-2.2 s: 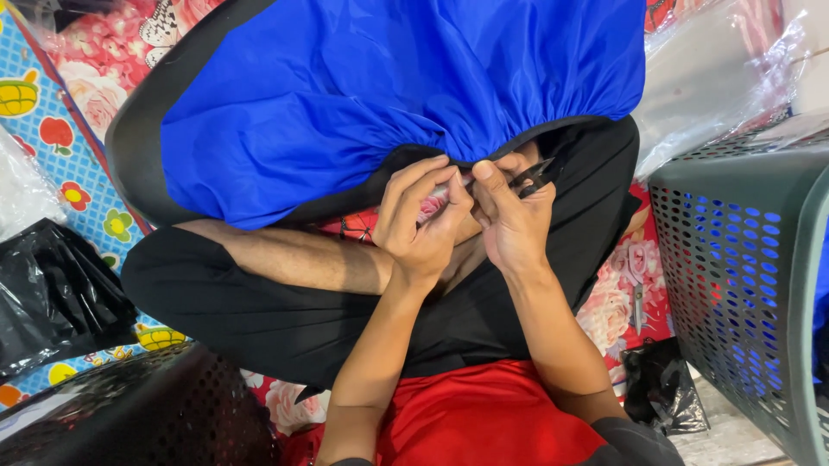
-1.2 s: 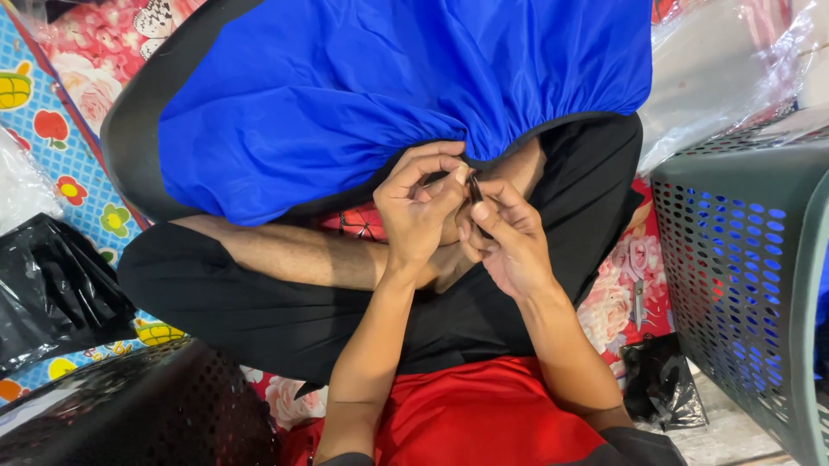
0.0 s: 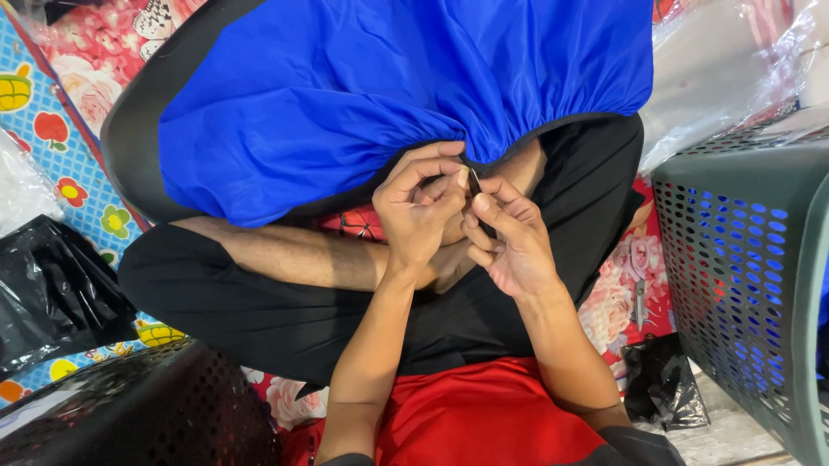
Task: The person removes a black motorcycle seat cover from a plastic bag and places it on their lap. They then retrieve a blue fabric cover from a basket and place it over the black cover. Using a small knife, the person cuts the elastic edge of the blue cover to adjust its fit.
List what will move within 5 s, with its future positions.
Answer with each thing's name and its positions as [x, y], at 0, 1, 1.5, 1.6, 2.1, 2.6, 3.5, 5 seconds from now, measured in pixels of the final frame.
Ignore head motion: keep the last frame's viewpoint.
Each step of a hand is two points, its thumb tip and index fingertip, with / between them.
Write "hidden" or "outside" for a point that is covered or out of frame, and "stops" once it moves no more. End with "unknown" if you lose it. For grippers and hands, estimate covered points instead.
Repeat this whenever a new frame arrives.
small black thread snips: [475, 188] [479, 184] [544, 176] [544, 178] [538, 187] [521, 195] [481, 189] [479, 185]
right hand: [478, 199]/[467, 190] [482, 195]/[469, 188] [496, 166]/[499, 172] [493, 165]/[495, 171] [490, 170]/[493, 162] [532, 191]/[508, 173] [484, 198]/[464, 181] [483, 194]/[462, 184]

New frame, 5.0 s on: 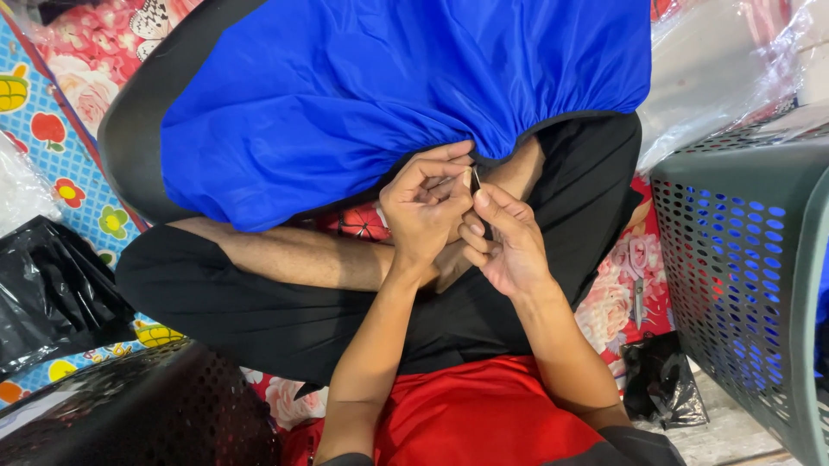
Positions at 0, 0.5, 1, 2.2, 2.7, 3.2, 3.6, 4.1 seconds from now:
blue fabric cover with black elastic edge: [399, 87] [403, 90] [406, 90] [403, 100] stops
small black thread snips: [475, 185] [553, 169] [556, 174] [543, 180] [541, 179] [492, 224] [485, 218] [490, 218]
left hand: [471, 175]/[466, 166] [466, 184]/[461, 175] [447, 221]/[437, 225] [461, 178]/[462, 180] [472, 182]/[460, 176] [475, 184]/[466, 186] stops
right hand: [480, 194]/[459, 184] [510, 160]/[505, 171] [507, 163]/[503, 177] [490, 181]/[495, 179] [497, 182]/[495, 179] [507, 218]/[474, 216] [502, 211]/[468, 217] [507, 208]/[469, 219]

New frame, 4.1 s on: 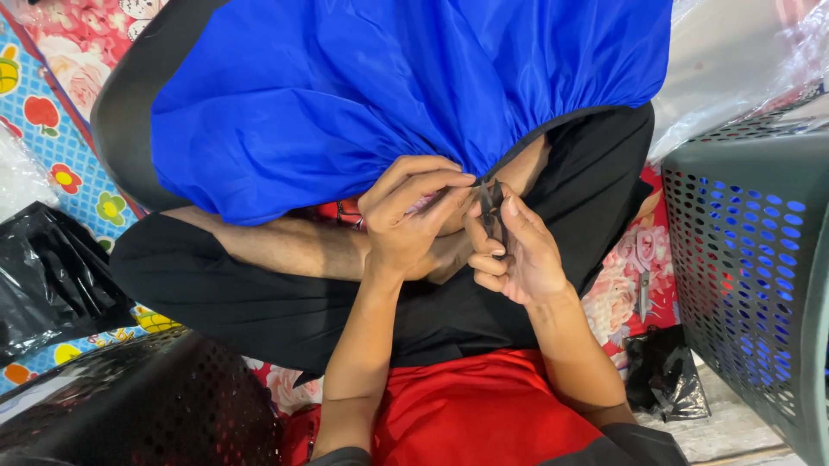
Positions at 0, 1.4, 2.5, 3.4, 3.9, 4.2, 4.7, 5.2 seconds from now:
small black thread snips: [492, 210] [535, 184] [530, 179] [530, 180] [533, 177] [530, 181] [531, 180] [517, 186]
left hand: [472, 175]/[468, 180] [472, 164]/[465, 169] [462, 166]/[459, 166] [465, 167]/[462, 162] [468, 169]/[462, 161] [469, 167]/[464, 162] stops
right hand: [510, 200]/[471, 210] [489, 171]/[484, 177] [488, 167]/[485, 168] [486, 167]/[482, 162] [490, 166]/[486, 160] [486, 169]/[479, 161] [490, 167]/[487, 160] [521, 175]/[498, 154]

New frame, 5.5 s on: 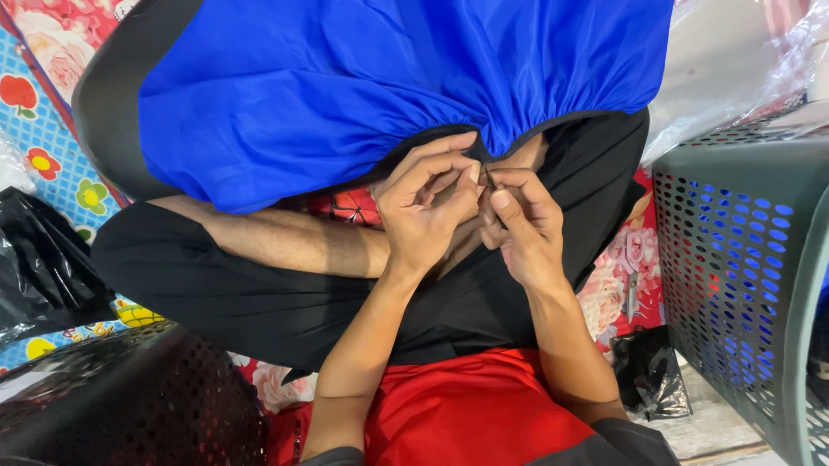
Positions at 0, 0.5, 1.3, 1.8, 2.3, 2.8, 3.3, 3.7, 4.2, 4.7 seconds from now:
small black thread snips: [496, 192] [495, 186] [502, 190] [537, 178] [545, 174] [536, 185] [545, 173] stops
left hand: [479, 171]/[474, 163] [480, 172]/[477, 167] [479, 168]/[475, 165] [484, 170]/[478, 161] [487, 165]/[482, 157] [479, 167]/[475, 165] [471, 169]/[469, 178] [488, 168]/[479, 157] [488, 166]/[501, 153] [488, 171]/[493, 159]
right hand: [499, 193]/[484, 173] [498, 184]/[483, 170] [507, 190]/[489, 173] [508, 175]/[496, 164] [501, 163]/[500, 165] [490, 168]/[491, 160] [502, 165]/[505, 162] [509, 163]/[515, 187] [524, 177]/[523, 193] [514, 178]/[495, 179]

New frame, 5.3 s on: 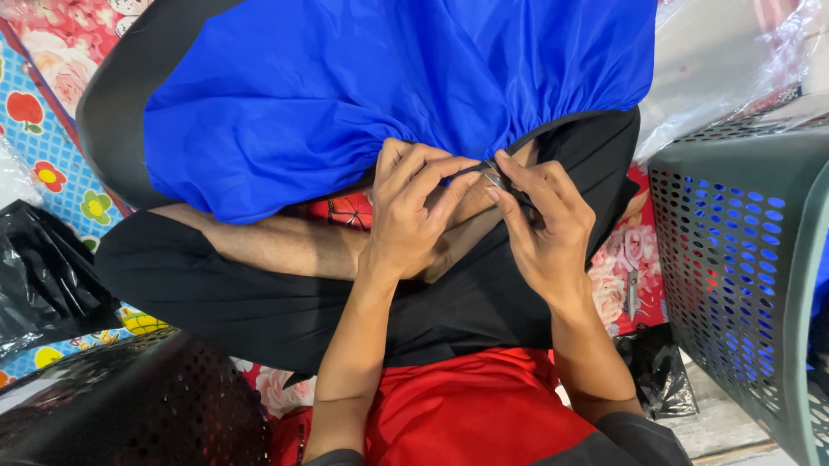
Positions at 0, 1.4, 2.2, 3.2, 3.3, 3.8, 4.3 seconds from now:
left hand: [478, 171]/[481, 162] [474, 178]/[478, 166] [476, 179]/[479, 165] [476, 167]/[479, 163] [477, 175]/[476, 170] [476, 180]/[472, 177] [483, 154]/[479, 157]

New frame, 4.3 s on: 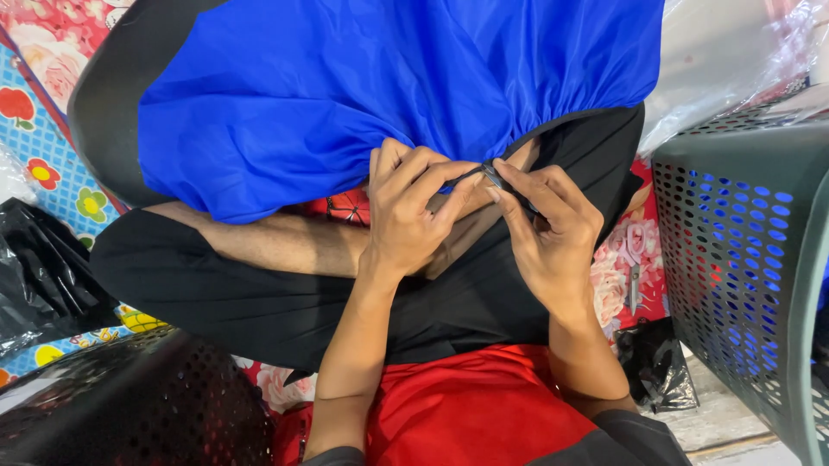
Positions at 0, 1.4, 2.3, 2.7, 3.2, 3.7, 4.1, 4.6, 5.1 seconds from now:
small black thread snips: [505, 186] [505, 187] [508, 186] [506, 190] [506, 190] [508, 190] [512, 192] [527, 192] [555, 174]
left hand: [484, 150]/[479, 153] [488, 157]/[480, 160] [482, 154]/[477, 155] [479, 147]/[479, 152] [483, 168]/[479, 170] [480, 166]/[480, 172] [482, 166]/[478, 173] [482, 169]/[478, 165] [483, 171]/[481, 154]
right hand: [494, 186]/[495, 163] [492, 181]/[495, 161] [492, 183]/[501, 159] [493, 189]/[501, 167] [491, 190]/[501, 169] [491, 190]/[502, 169] [494, 190]/[504, 171] [506, 194]/[520, 170] [514, 169]/[500, 165]

